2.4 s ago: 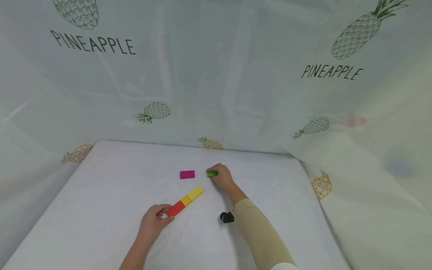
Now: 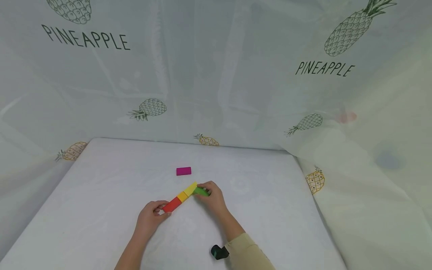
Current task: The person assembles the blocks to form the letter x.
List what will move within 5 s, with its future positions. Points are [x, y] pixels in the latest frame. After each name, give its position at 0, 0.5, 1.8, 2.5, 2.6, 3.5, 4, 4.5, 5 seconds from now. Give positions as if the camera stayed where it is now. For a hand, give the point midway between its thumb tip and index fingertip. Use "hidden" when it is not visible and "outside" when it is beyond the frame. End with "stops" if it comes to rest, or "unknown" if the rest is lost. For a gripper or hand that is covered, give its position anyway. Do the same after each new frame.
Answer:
green rectangular block: [202, 192] [196, 199] [191, 205] stops
right hand: [196, 193] [190, 200] [185, 208] stops

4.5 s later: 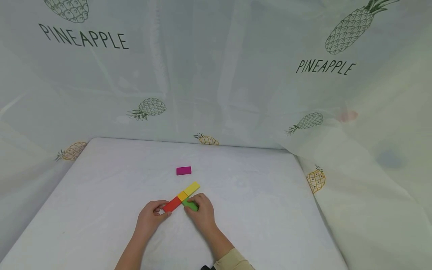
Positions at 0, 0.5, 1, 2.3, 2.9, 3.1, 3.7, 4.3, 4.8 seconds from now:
left hand: [168, 212] [168, 212] [168, 212] [168, 203] [174, 185] [177, 180] [183, 175] stops

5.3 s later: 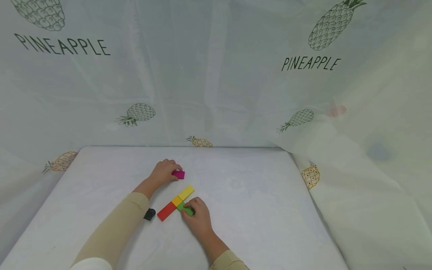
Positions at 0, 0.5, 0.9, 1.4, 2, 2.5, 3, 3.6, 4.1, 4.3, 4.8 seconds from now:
magenta rectangular block: [178, 174] [174, 175] [171, 178] [168, 183] [167, 189] [168, 192] stops
left hand: [179, 178] [175, 178] [172, 181] [168, 187] [168, 194] [168, 197] [169, 198] [170, 199] [170, 199] [170, 198] [167, 195]

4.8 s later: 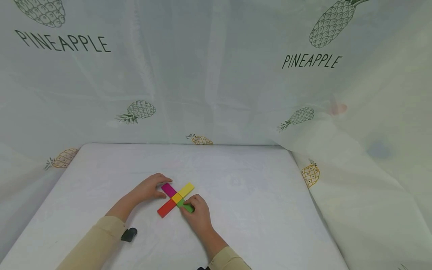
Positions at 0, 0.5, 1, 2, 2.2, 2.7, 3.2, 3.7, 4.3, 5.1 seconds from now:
right hand: [181, 209] [181, 209] [181, 209] [181, 209] [181, 207] [186, 197] stops

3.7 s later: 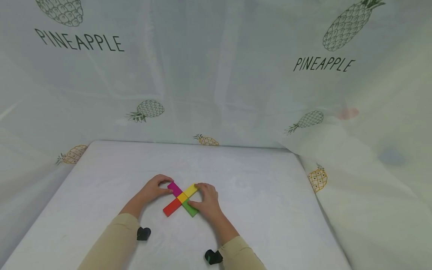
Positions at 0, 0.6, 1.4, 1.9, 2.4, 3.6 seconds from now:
left hand: [172, 188] [172, 188] [170, 187] [167, 194] [166, 204] [167, 210]

